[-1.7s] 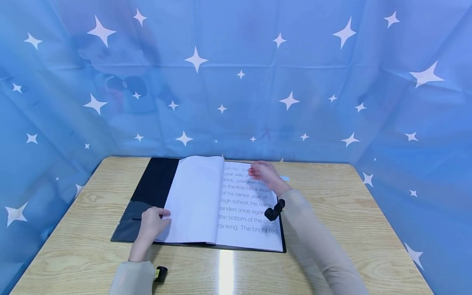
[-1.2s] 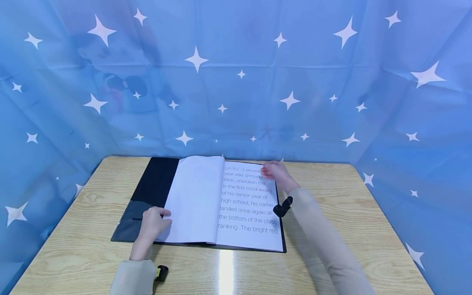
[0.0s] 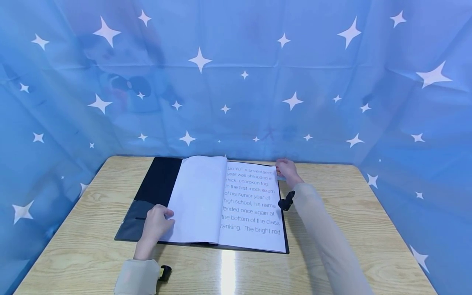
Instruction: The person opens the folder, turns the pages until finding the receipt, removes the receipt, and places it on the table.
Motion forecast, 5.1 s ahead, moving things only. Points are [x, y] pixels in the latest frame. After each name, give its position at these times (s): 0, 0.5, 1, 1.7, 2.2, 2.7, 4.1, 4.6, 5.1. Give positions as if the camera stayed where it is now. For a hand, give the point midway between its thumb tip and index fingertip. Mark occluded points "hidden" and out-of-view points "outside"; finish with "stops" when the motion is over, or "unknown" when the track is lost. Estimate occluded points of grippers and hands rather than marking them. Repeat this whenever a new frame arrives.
white printed page: [252, 204] [252, 204] [252, 202] [251, 201] [250, 200] [247, 197] [233, 194] [223, 193] [215, 195]
left hand: [177, 220] [177, 220] [177, 220] [178, 219] [177, 219] [178, 219] [201, 202] [209, 200] [212, 200]
right hand: [283, 162] [283, 160] [282, 163] [279, 167] [273, 169] [266, 168] [242, 158] [232, 157] [222, 157]

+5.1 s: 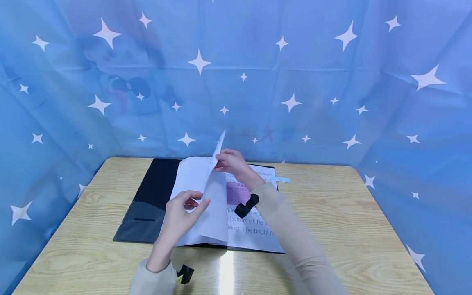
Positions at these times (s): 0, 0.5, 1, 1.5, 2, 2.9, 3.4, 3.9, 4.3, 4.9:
white printed page: [214, 195] [210, 196] [208, 196] [204, 194] [200, 194] [197, 196] stops
left hand: [211, 200] [200, 204] [194, 204] [186, 203] [178, 201] [172, 209] [175, 213] [177, 216] stops
right hand: [221, 158] [218, 160] [217, 160] [224, 162] [234, 166] [253, 172] [265, 176] [271, 181] [270, 184] [268, 189]

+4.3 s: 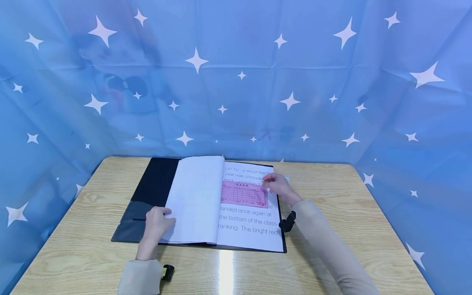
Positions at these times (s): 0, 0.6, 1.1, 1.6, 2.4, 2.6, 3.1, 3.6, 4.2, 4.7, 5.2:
pink receipt: [244, 194] [244, 194] [244, 194] [244, 194] [247, 192] [250, 192] [258, 195] [266, 197] [277, 202] [287, 203] [299, 206]
right hand: [269, 183] [266, 188] [267, 191] [266, 190] [272, 184] [274, 184] [283, 187] [290, 190] [301, 194] [310, 196] [324, 198]

